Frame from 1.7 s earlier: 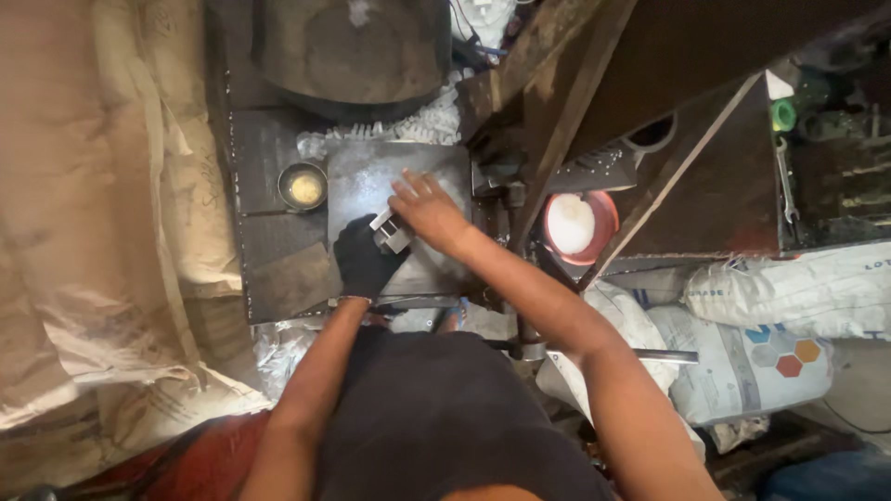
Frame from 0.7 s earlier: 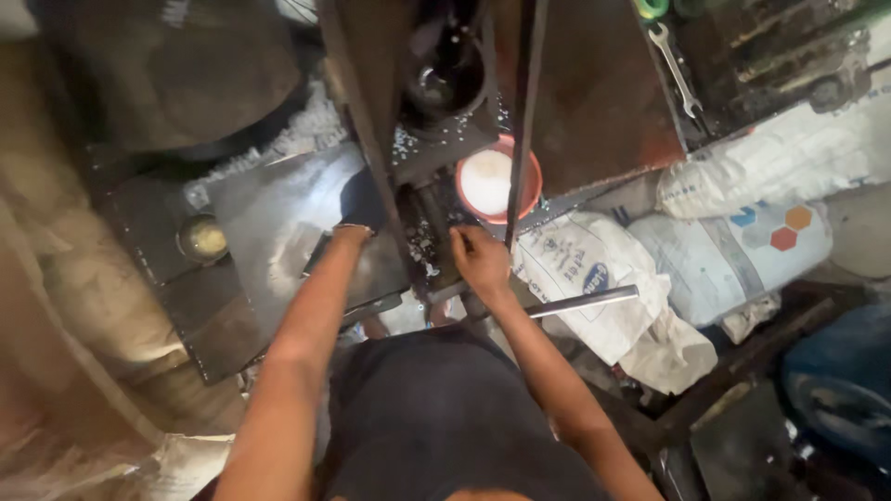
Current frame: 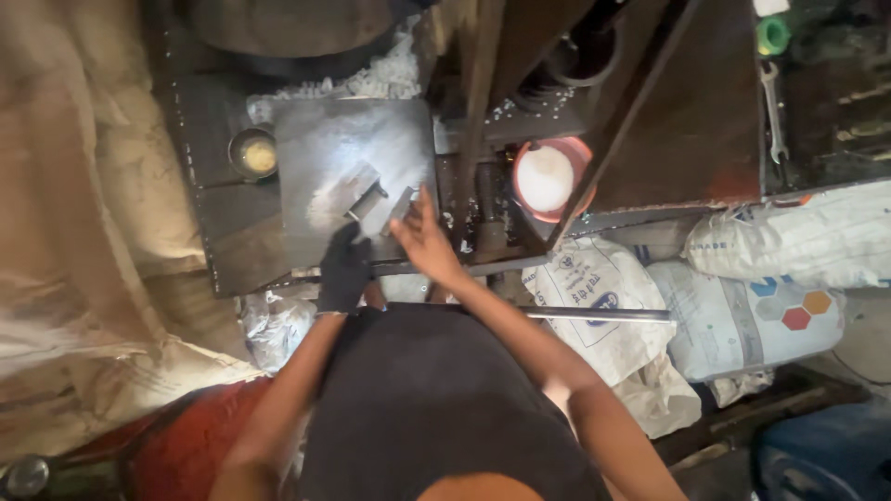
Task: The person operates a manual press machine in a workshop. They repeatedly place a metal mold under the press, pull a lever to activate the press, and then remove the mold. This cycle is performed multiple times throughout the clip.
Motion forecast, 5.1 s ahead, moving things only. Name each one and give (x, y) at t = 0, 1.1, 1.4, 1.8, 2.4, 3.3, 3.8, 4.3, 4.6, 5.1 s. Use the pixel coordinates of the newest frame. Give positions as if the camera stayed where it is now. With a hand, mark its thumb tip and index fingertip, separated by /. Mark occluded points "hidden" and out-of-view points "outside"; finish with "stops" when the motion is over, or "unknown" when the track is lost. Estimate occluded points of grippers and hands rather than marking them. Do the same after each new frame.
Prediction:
metal mold block with guide pins: (356, 193) (439, 138) (450, 128) hidden hidden hidden hidden (513, 182) stops
flat metal mold half: (402, 207) (444, 147) (453, 142) hidden hidden hidden hidden hidden hidden hidden
steel T-bar clamp handle: (526, 312) (526, 312) (526, 312) (526, 312) (507, 319) (502, 309) (516, 312) (551, 338) stops
left hand: (363, 239)/(354, 223) (434, 162)/(420, 123) (448, 153)/(427, 125) (473, 147)/(464, 121) (384, 216)/(390, 216) (379, 323)/(364, 319) (433, 334)/(410, 333) (496, 238)/(494, 228) (499, 240)/(498, 238) (497, 238)/(497, 244)
right hand: (394, 224)/(424, 185) (519, 211)/(522, 207) (518, 214)/(522, 212) (520, 213)/(522, 216) (560, 318)/(565, 310) (671, 277)/(659, 272) (654, 267)/(642, 277) (808, 251)/(841, 242) outside outside

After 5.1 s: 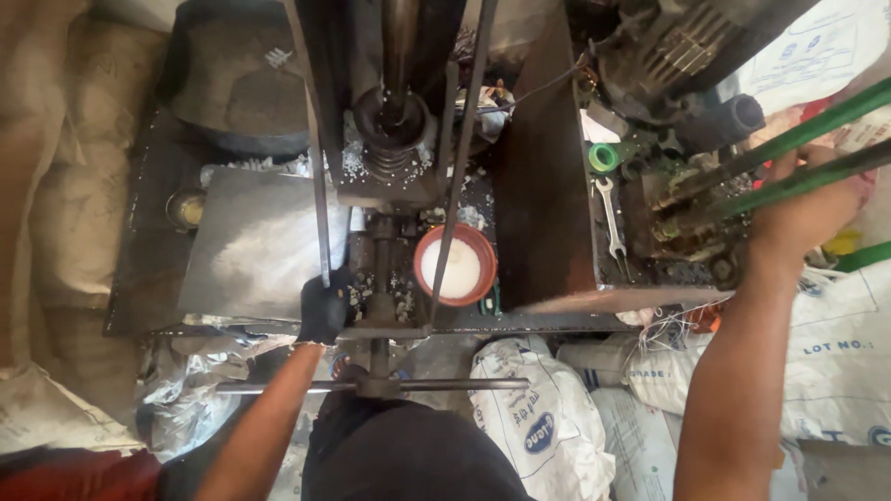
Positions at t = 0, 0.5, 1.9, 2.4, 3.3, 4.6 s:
steel T-bar clamp handle: (379, 385) (379, 385) (379, 385) (379, 385) (379, 385) (359, 365)
green-handled press lever: (824, 202) (816, 206) (819, 209) (826, 204) (824, 288) hidden
left hand: (344, 270)/(351, 282) (343, 275)/(353, 283) (348, 281)/(358, 279) (348, 284)/(359, 279) (349, 273)/(348, 270) (274, 366)/(265, 366)
right hand: (788, 161)/(797, 160) (796, 169)/(800, 178) (813, 158)/(803, 168) (806, 157)/(805, 164) (821, 246)/(815, 252) (537, 356)/(514, 373)

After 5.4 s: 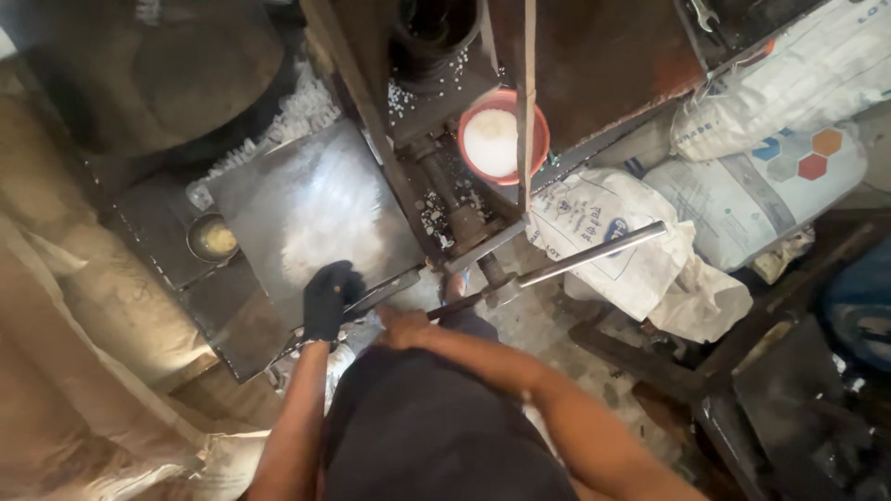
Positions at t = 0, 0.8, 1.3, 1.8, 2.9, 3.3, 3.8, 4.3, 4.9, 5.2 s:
metal mold block with guide pins: hidden hidden (347, 157) (311, 233) (315, 232) (315, 232) (309, 236) (343, 231) (355, 223) (363, 221)
flat metal mold half: hidden hidden (359, 171) (335, 243) (367, 175) hidden hidden hidden hidden hidden
left hand: (343, 272)/(349, 267) (406, 129)/(379, 116) (353, 185)/(324, 159) (306, 259)/(281, 254) (375, 188)/(364, 177) (385, 153)/(383, 144) (339, 263)/(290, 204) (312, 210)/(343, 208) (371, 240)/(349, 190) (374, 236)/(359, 189)
right hand: (375, 339)/(380, 311) (455, 112)/(446, 120) (462, 134)/(459, 129) (348, 273)/(353, 223) (454, 201)/(454, 192) (458, 194)/(460, 186) stops

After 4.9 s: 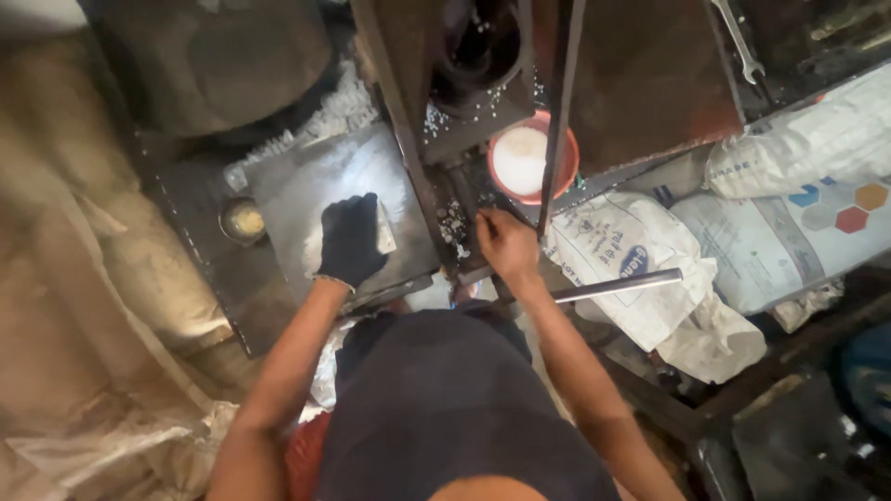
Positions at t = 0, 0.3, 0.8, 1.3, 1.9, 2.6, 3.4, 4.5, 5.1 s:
metal mold block with guide pins: (376, 227) (384, 224) (339, 231) (344, 229) (340, 223) (336, 245) (345, 237) (336, 234) (356, 209)
small white branched plastic molding: hidden hidden hidden hidden (401, 228) (231, 27) stops
left hand: (389, 244)/(375, 194) (393, 240)/(385, 193) (336, 243)/(320, 193) (317, 208)/(319, 202) (316, 223)/(310, 205) (350, 253)/(318, 243) (425, 168)/(409, 144) (311, 254)/(308, 241) (371, 237)/(338, 207)
right hand: (481, 215)/(483, 208) (482, 214)/(485, 205) (397, 266)/(392, 257) (358, 234)/(358, 236) (404, 250)/(400, 254) (340, 222)/(327, 217) (504, 214)/(508, 209) (362, 249)/(387, 208) (437, 257)/(431, 249)

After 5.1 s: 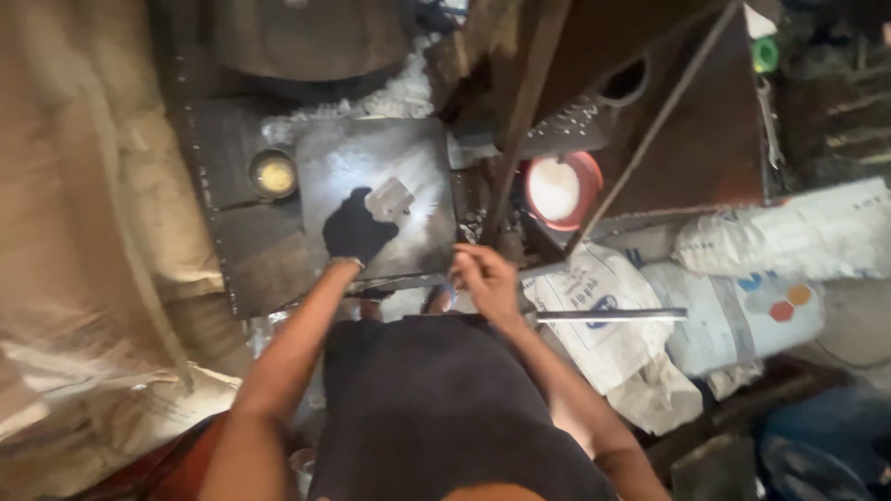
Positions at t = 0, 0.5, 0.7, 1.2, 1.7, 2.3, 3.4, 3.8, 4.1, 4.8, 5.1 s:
metal mold block with guide pins: (387, 198) (462, 142) (467, 146) hidden hidden hidden hidden (477, 173) stops
flat metal mold half: (397, 209) (467, 152) (471, 157) hidden hidden hidden hidden hidden hidden hidden hidden
steel T-bar clamp handle: (526, 316) (526, 316) (526, 316) (526, 316) (514, 326) (497, 320) (508, 320) (520, 328) stops
left hand: (398, 228)/(371, 191) (467, 164)/(444, 122) (467, 164)/(448, 144) (489, 153)/(479, 125) (383, 223)/(389, 221) (419, 339)/(422, 322) (438, 318)/(435, 307) (511, 240)/(513, 228) (508, 241)/(508, 244) stops
right hand: (463, 260)/(457, 251) (536, 229)/(540, 224) (539, 231)/(543, 226) (536, 232)/(540, 226) (572, 322)/(580, 319) (536, 299)/(520, 300) (643, 262)/(639, 275) (785, 244)/(809, 236) outside outside outside

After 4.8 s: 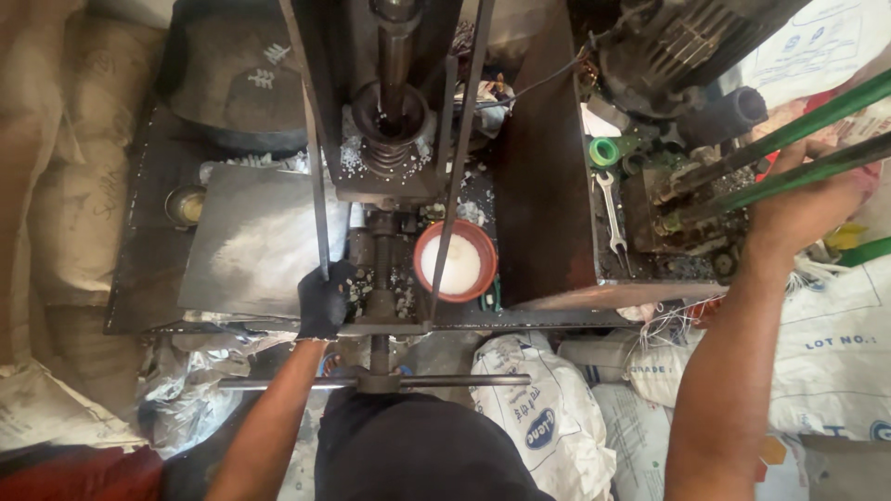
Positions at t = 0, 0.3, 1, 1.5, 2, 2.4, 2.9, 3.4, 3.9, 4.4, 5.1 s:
green-handled press lever: (821, 199) (819, 195) (813, 198) (827, 261) (818, 292) (812, 288) (807, 242) stops
handful of white plastic pellets: hidden hidden hidden hidden hidden hidden hidden (460, 260) (457, 261) (493, 247) (441, 88)
right hand: (795, 153)/(796, 158) (797, 160)/(799, 161) (802, 153)/(797, 161) (783, 222)/(790, 235) (815, 250)/(805, 248) (817, 246)/(811, 240) (666, 252)/(678, 245) (447, 263)/(459, 253) (452, 240)/(448, 259) (502, 220)/(500, 238) (481, 56)/(452, 74)

